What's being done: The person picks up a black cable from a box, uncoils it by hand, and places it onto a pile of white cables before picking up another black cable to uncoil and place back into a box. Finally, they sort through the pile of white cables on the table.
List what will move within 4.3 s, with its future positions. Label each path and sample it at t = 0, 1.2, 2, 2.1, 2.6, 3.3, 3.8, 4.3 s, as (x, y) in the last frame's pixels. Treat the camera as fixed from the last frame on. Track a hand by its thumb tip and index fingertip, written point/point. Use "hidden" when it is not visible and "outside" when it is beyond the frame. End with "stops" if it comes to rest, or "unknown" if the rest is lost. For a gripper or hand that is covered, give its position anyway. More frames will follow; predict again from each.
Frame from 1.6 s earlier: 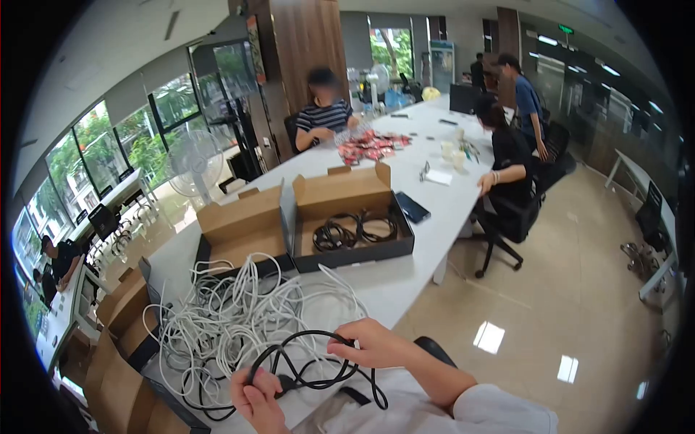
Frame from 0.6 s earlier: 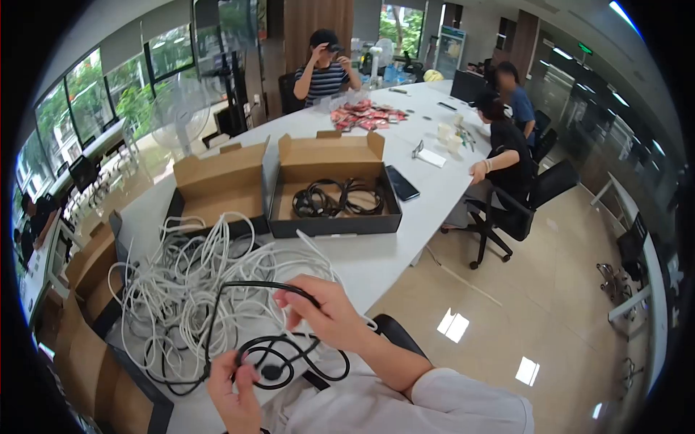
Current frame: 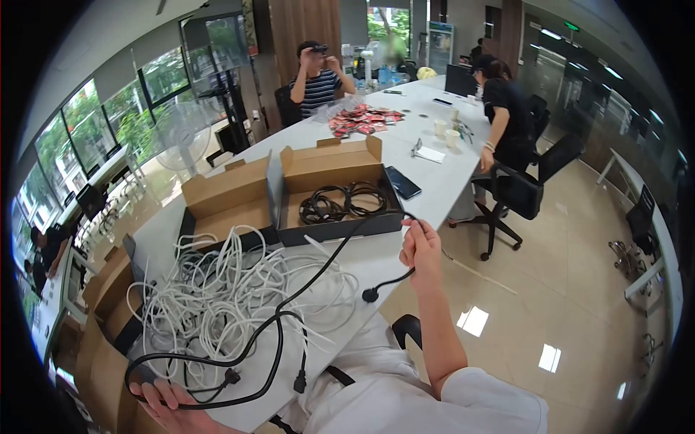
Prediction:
black power cable: (278, 315) (286, 375) (297, 281) (292, 259) (355, 261) (276, 310) (244, 333) (246, 350)
left hand: (150, 402)/(134, 381) (226, 361)/(235, 355) (236, 343)/(219, 339) (251, 345)/(226, 346) (376, 360)/(368, 343) (247, 354)/(274, 351) (195, 372)/(215, 363) (200, 383)/(223, 378)
right hand: (416, 221)/(405, 224) (349, 281)/(354, 246) (333, 286)/(310, 294) (333, 265)/(311, 273) (372, 249)/(354, 245) (321, 287)/(314, 256) (302, 329)/(290, 316) (305, 346)/(290, 348)

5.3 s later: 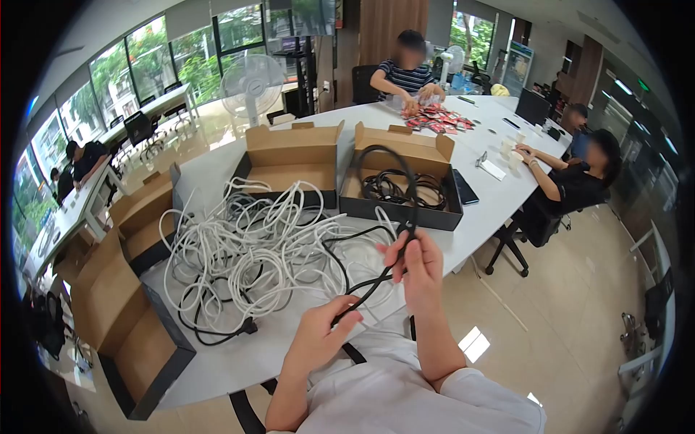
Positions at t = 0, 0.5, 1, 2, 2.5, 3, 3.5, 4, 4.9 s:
black power cable: (396, 250) (380, 262) (338, 272) (328, 308) (297, 324) (314, 317) (316, 296) (258, 279) (272, 255)
left hand: (353, 312)/(358, 303) (319, 303)/(326, 286) (311, 299)/(325, 289) (309, 330)/(327, 340) (274, 330)/(306, 339) (309, 332)/(328, 337) (270, 292)/(289, 304) (197, 294)/(210, 291) (214, 305)/(236, 319)
right hand: (414, 240)/(397, 246) (413, 238)/(380, 237) (344, 289)/(339, 301) (358, 267)/(335, 273) (302, 309)/(296, 304) (315, 313)/(307, 305) (344, 287)/(337, 265) (326, 308)/(314, 294) (336, 223)/(323, 211)

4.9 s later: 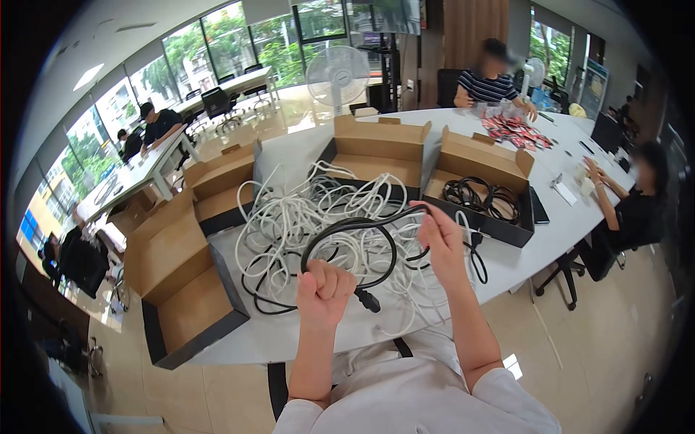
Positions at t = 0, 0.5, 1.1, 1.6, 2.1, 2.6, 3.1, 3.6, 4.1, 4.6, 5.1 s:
black power cable: (364, 237) (366, 239) (378, 266) (459, 301) (455, 291) (455, 291) (444, 299) (442, 289) (455, 293) (462, 306) (461, 305)
left hand: (300, 273)/(315, 291) (322, 279)/(334, 290) (333, 298)/(341, 309) (435, 322)/(429, 332) (397, 273)/(421, 288) (419, 286)/(427, 270) (399, 277)/(409, 298) (415, 274)/(416, 294) (420, 277)/(428, 306) (444, 311)/(438, 325) (434, 310)/(432, 325)
right hand: (426, 218)/(415, 204) (406, 253)/(395, 248) (407, 275)/(421, 219) (458, 275)/(470, 246) (469, 290)/(457, 286) (481, 260)/(461, 283) (465, 289)/(441, 293) (451, 286)/(446, 265) (465, 278)/(454, 273) (464, 285)/(450, 290) (472, 273)/(454, 285)

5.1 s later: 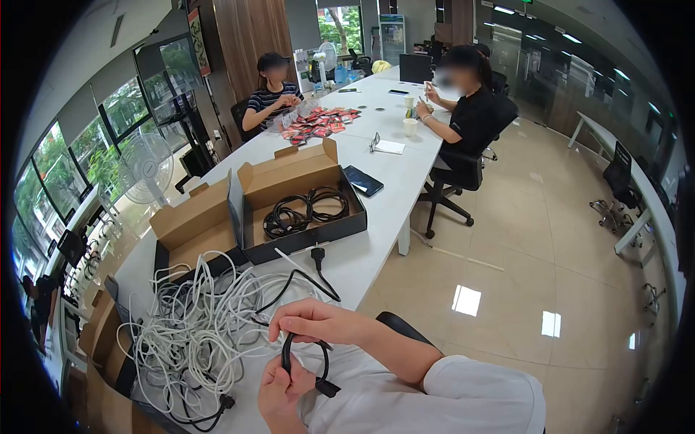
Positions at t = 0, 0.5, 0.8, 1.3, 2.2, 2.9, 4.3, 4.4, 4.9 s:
black power cable: (299, 352) (292, 350) (279, 341) (268, 291) (285, 314) (262, 327) (212, 342) (210, 344) (227, 325)
left hand: (274, 374)/(294, 379) (264, 358)/(284, 362) (235, 358)/(249, 340) (302, 357)/(294, 330) (256, 349)/(252, 332) (242, 348)/(253, 331) (199, 379)/(209, 373) (194, 380)/(205, 373) (205, 359)/(220, 353)
right hand: (281, 324)/(277, 341) (280, 335)/(271, 340) (264, 307)/(260, 317) (298, 225)/(278, 235) (313, 246)/(298, 261) (267, 279)/(262, 288) (224, 284)/(233, 288) (224, 290)/(228, 298) (244, 272)/(232, 308)

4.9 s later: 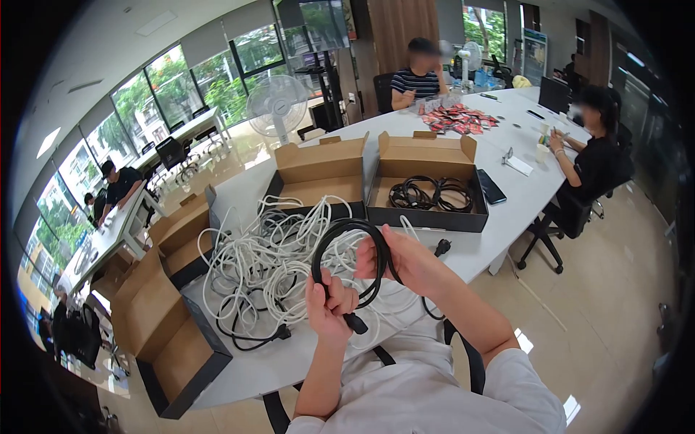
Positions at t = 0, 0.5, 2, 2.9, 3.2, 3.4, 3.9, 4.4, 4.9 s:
black power cable: (351, 260) (383, 262) (434, 264) (386, 291) (393, 291) (410, 290) (405, 284) (365, 283) (351, 281)
left hand: (312, 284)/(329, 283) (348, 279)/(364, 269) (344, 266)/(351, 239) (345, 262)/(358, 227) (377, 299)/(387, 291) (387, 310)/(394, 296) (381, 288)/(389, 286) (352, 289)/(361, 283) (325, 284)/(343, 279)
right hand: (389, 221)/(361, 248) (420, 214)/(417, 249) (488, 223)/(480, 250) (413, 263)/(386, 251) (417, 261)/(398, 241) (416, 259)/(409, 230) (418, 269)/(404, 245) (424, 271)/(418, 238) (400, 274)/(389, 255)

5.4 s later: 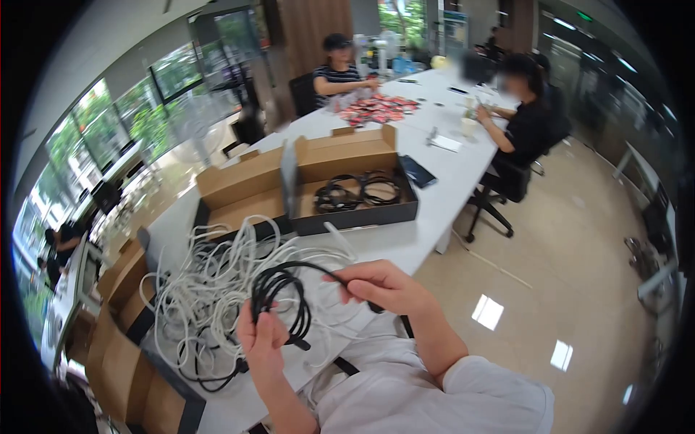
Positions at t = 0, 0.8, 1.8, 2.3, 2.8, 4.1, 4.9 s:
black power cable: (285, 298) (340, 310) (291, 294) (306, 294) (296, 298) (268, 327) (285, 327)
left hand: (262, 312)/(270, 301) (299, 326)/(315, 312) (274, 305)/(283, 295) (301, 303)/(309, 295) (270, 308)/(285, 299) (230, 327)/(243, 312) (240, 318)/(256, 307)
right hand: (350, 294)/(331, 282) (341, 306)/(338, 262) (350, 309)/(331, 281) (325, 304)/(335, 285) (316, 296)/(322, 262) (349, 359)/(288, 333) (342, 373)/(320, 353)

